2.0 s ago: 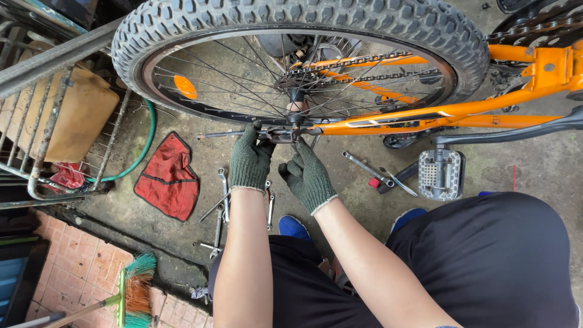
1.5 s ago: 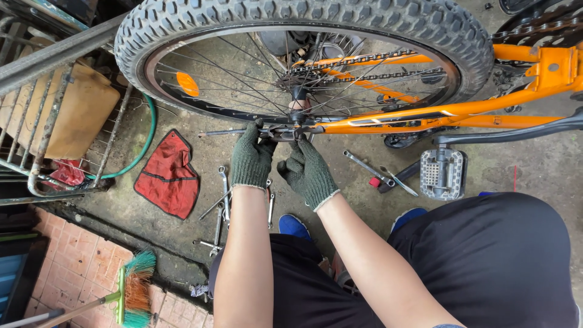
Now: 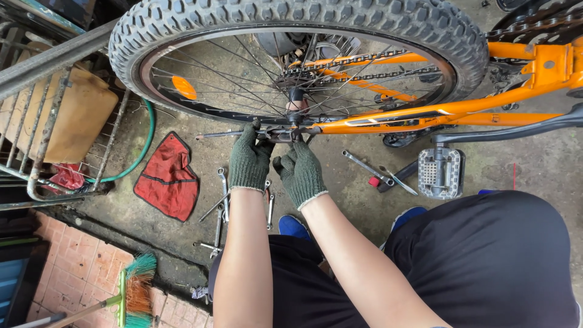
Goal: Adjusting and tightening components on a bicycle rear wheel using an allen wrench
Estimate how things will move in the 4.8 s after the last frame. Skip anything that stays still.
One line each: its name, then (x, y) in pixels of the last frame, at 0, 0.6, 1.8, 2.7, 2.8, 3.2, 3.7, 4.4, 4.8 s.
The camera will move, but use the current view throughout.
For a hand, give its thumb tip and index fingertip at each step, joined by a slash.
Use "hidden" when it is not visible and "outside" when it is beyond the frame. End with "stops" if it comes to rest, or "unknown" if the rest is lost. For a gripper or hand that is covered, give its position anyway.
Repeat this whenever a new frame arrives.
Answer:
small silver combination wrench: (309, 140) (342, 182) hidden hidden hidden hidden hidden hidden (359, 195)
right hand: (290, 139)/(296, 147) (341, 189)/(344, 193) (299, 143)/(287, 143) (296, 142)/(293, 142) stops

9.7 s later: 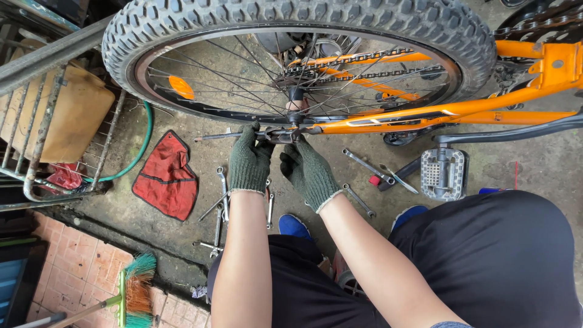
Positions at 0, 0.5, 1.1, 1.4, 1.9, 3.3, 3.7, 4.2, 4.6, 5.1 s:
small silver combination wrench: (359, 200) (359, 200) (359, 200) (359, 200) (359, 200) (359, 200) (359, 200) (359, 200) (335, 182) (307, 161)
left hand: (255, 126)/(250, 125) (254, 127)/(251, 125) (255, 126)/(252, 125) (255, 126)/(252, 125) (255, 127)/(252, 126) (254, 126)/(252, 124) (250, 124)/(249, 122) (242, 122)/(242, 124) (243, 125)/(241, 128) (242, 133)/(241, 133)
right hand: (297, 140)/(291, 142) (297, 139)/(291, 141) (297, 136)/(288, 140) (302, 140)/(292, 142) (303, 143)/(291, 144) (302, 145)/(295, 147) (351, 193)/(358, 192) (357, 191)/(359, 192) (360, 191)/(361, 185) (320, 173)/(322, 168)

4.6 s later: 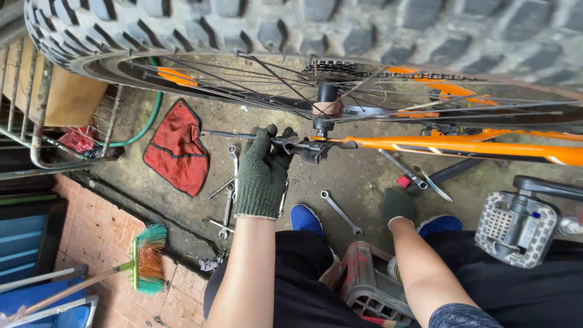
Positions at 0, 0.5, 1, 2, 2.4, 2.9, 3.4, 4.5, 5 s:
small silver combination wrench: (365, 193) (338, 180) (339, 190) (333, 165) (331, 166) (326, 154) (323, 161) (323, 154) (323, 155)
right hand: (387, 198)/(388, 190) (349, 193)/(351, 186) (352, 209)/(339, 214) (341, 194)/(344, 186) (335, 206)/(351, 195) (336, 180)/(341, 169) (342, 192)/(343, 186) (333, 180)/(334, 174) (334, 185)/(335, 173)

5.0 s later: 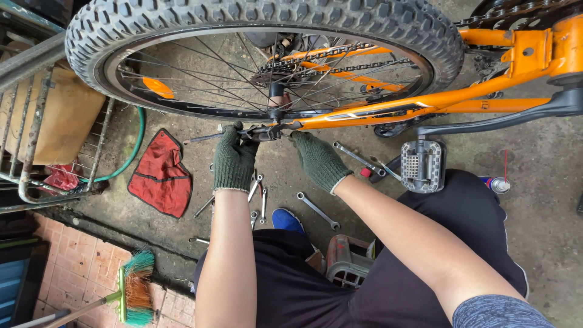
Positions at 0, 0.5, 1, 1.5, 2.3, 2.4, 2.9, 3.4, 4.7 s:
right hand: (295, 148)/(296, 143) (288, 149)/(292, 141) (298, 147)/(298, 139) (288, 133)/(283, 136) (307, 157)/(294, 137) (308, 158)/(300, 140) (304, 148)/(304, 141) (289, 144)/(293, 143) (290, 148)/(295, 145)

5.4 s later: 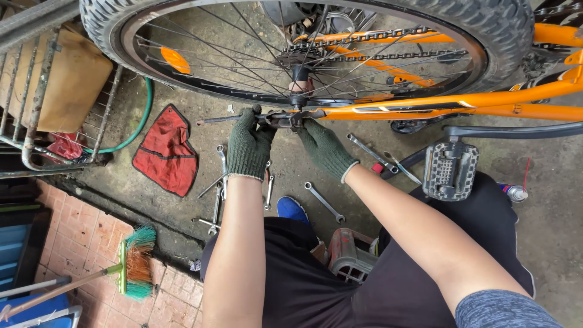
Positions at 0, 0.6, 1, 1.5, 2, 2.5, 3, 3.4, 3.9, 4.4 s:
right hand: (300, 125)/(296, 125) (300, 138)/(300, 133) (314, 140)/(317, 130) (311, 139)/(317, 140) (300, 130)/(303, 133) (296, 131)/(295, 128) (298, 141)/(298, 131) (308, 135)/(309, 130) (308, 136)/(309, 134) (302, 128)/(297, 120)

